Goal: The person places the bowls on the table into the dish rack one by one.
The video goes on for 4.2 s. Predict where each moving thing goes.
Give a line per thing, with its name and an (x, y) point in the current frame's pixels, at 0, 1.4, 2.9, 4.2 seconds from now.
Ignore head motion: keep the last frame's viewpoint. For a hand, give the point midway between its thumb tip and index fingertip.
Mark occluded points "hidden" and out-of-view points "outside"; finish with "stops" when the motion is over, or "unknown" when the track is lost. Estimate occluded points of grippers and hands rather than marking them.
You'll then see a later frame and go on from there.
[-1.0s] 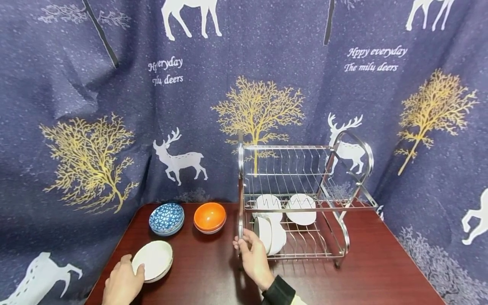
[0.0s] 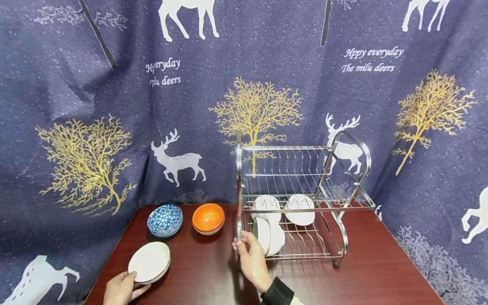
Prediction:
white floral bowl: (149, 263) (198, 258) (225, 267) (276, 224)
left hand: (132, 275) (177, 259) (207, 257) (240, 249)
right hand: (238, 239) (236, 239) (239, 259) (290, 226)

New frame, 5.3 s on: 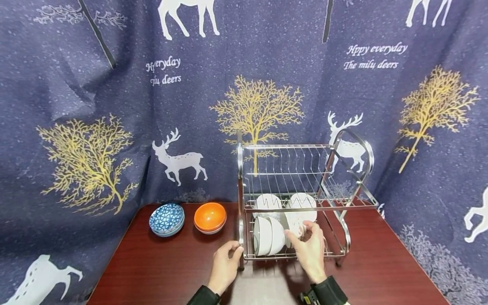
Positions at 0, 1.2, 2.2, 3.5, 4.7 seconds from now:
white floral bowl: (294, 225) (285, 231) (281, 232) (288, 236) (288, 236)
left hand: (242, 249) (241, 249) (240, 250) (213, 239) (198, 222)
right hand: (295, 229) (285, 233) (273, 226) (240, 237) (239, 241)

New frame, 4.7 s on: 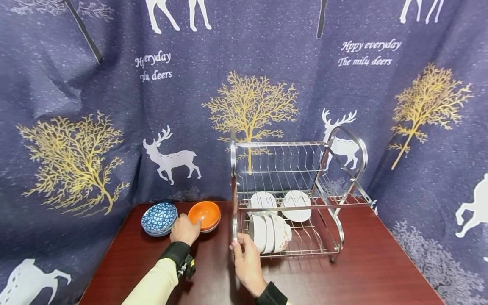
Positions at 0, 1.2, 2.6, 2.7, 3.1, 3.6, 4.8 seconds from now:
orange bowl: (205, 215) (206, 218) (204, 227) (206, 230) (210, 242) (214, 248) (251, 240)
left hand: (191, 222) (188, 215) (186, 221) (187, 224) (192, 233) (196, 237) (226, 240)
right hand: (233, 241) (233, 241) (233, 240) (232, 240) (232, 238) (230, 244) (267, 235)

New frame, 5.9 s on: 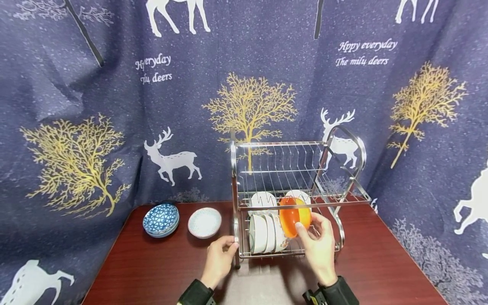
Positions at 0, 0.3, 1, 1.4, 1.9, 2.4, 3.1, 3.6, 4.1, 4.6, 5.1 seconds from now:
orange bowl: (294, 217) (301, 216) (292, 225) (289, 228) (290, 228) (292, 230) (292, 230) (290, 228) (292, 233) stops
left hand: (236, 244) (236, 245) (236, 245) (236, 245) (236, 245) (237, 245) (236, 245) (236, 246) (236, 249) (235, 253) (223, 249)
right hand: (304, 220) (303, 222) (293, 229) (291, 230) (290, 231) (291, 230) (292, 230) (289, 223) (271, 221) (252, 224) (240, 230)

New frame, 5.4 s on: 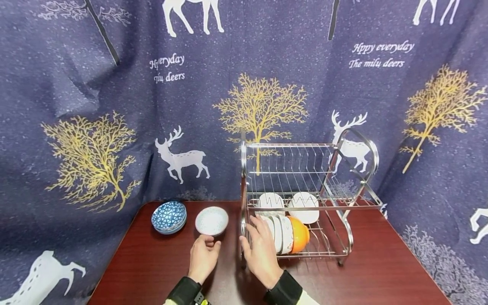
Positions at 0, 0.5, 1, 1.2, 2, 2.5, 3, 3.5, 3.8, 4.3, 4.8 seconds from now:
pale blue bowl with pink rim: (211, 221) (211, 221) (211, 221) (212, 221) (210, 223) (210, 227) (213, 233) (216, 240) (219, 242) (224, 247) (232, 248)
left hand: (215, 242) (202, 236) (201, 233) (200, 232) (199, 233) (199, 239) (202, 245) (202, 251) (204, 252) (208, 254) (218, 254)
right hand: (243, 233) (241, 231) (243, 233) (242, 235) (242, 239) (242, 239) (242, 239) (240, 234) (238, 236) (240, 243) (246, 248)

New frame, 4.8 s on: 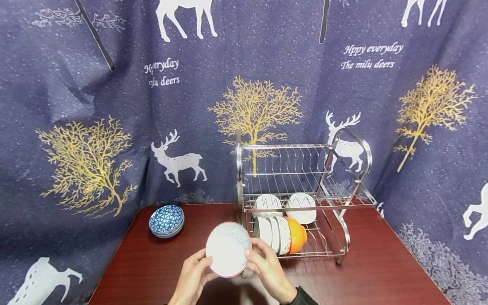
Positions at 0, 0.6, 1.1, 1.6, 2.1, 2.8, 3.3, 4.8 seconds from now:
pale blue bowl with pink rim: (229, 249) (253, 242) (278, 232) (300, 222) (314, 220) (307, 227) (306, 230) (310, 231)
left hand: (215, 256) (229, 244) (242, 245) stops
right hand: (243, 249) (269, 239) (294, 227) (313, 223) (317, 224) (306, 228) (304, 229) (310, 229)

